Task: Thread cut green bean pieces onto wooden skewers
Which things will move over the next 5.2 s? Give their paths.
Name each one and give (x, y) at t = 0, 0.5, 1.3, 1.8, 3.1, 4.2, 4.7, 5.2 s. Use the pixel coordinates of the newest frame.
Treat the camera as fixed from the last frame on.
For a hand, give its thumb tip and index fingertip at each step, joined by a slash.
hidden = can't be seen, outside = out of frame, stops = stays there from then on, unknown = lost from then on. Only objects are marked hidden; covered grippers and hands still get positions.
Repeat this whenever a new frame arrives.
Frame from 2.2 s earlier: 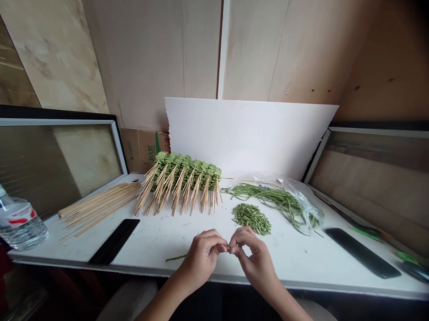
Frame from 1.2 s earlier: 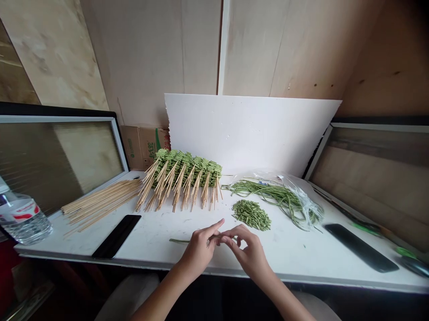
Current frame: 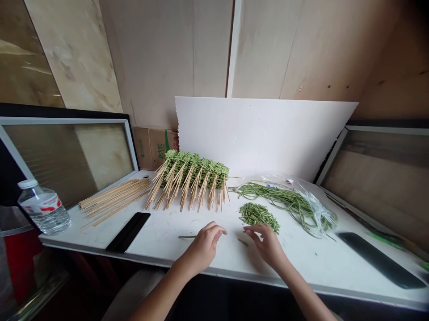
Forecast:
long green bean: (201, 235) (213, 235) (219, 241) (223, 244) (211, 233) (228, 246) (218, 241) (219, 238)
left hand: (221, 231)/(229, 236) (223, 236)/(227, 229) (232, 243)/(235, 242) (226, 248)/(236, 257) (218, 232)/(227, 230) (232, 247)/(237, 253) (228, 240)/(235, 246) (224, 238)/(231, 232)
right hand: (245, 228)/(243, 230) (241, 230)/(242, 237) (237, 241)/(236, 243) (238, 250)/(236, 252) (242, 236)/(244, 238) (236, 245)/(236, 250) (240, 236)/(240, 237) (244, 233)/(244, 237)

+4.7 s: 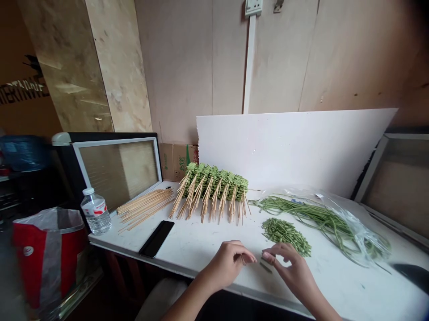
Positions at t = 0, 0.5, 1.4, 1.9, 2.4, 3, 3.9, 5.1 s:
long green bean: (241, 256) (242, 253) (255, 267) (256, 266) (258, 267) (251, 256) (259, 267) (255, 258)
left hand: (253, 256)/(260, 264) (248, 253)/(254, 248) (247, 263)/(262, 272) (252, 264)/(258, 277) (258, 268)/(261, 285) (251, 257)/(259, 254) (255, 265)/(262, 276) (254, 248)/(253, 249)
right hand: (264, 253)/(264, 256) (268, 251)/(269, 257) (262, 264)/(262, 271) (261, 268)/(261, 268) (265, 264)/(267, 274) (272, 248)/(272, 255) (264, 262)/(263, 271) (260, 263)/(259, 259)

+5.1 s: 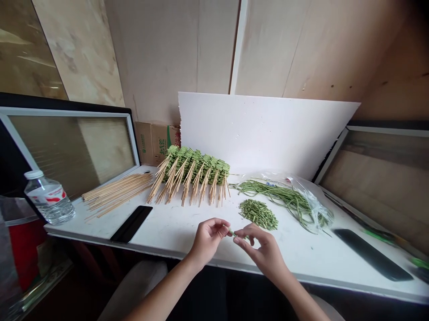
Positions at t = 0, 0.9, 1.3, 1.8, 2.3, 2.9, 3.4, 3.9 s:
black smartphone: (131, 224) (131, 224) (131, 224) (131, 224) (131, 224) (131, 224) (137, 216) (135, 223)
left hand: (232, 226)/(230, 226) (236, 232)/(239, 244) (227, 222)/(228, 231) (228, 225)/(227, 227) (231, 228)/(233, 228) (162, 212)/(162, 210) (146, 217)/(139, 212) (138, 218)/(137, 211)
right hand: (236, 238)/(235, 234) (243, 231)/(241, 235) (259, 209)/(259, 210) (258, 204)/(257, 207) (232, 229)/(231, 227) (249, 231)/(247, 230) stops

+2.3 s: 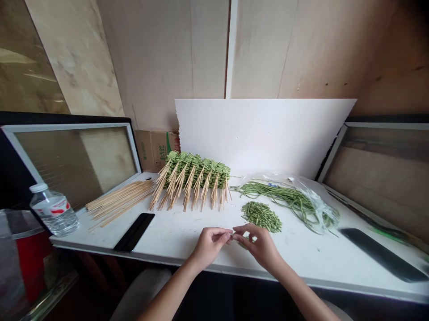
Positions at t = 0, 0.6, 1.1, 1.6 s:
black smartphone: (135, 232) (135, 232) (140, 224) (138, 232)
left hand: (232, 233)/(235, 232) (164, 219)/(164, 217) (148, 225)/(141, 220) (141, 226)/(140, 218)
right hand: (234, 234)/(233, 231) (251, 235)/(250, 234) (250, 240)/(250, 234) (252, 238)/(253, 234)

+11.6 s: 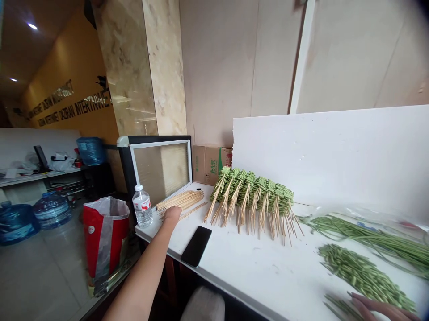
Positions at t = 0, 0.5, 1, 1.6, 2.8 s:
wooden skewer: hidden hidden (211, 233) (305, 279) (306, 280)

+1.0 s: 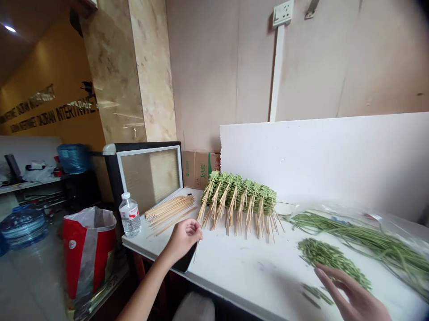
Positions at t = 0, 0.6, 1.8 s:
wooden skewer: (199, 236) (282, 270) (283, 271)
left hand: (201, 229)/(199, 230) (262, 276)/(257, 280) (261, 277)/(257, 281)
right hand: (319, 276)/(317, 271) (351, 261)/(337, 256) (344, 264)/(330, 260)

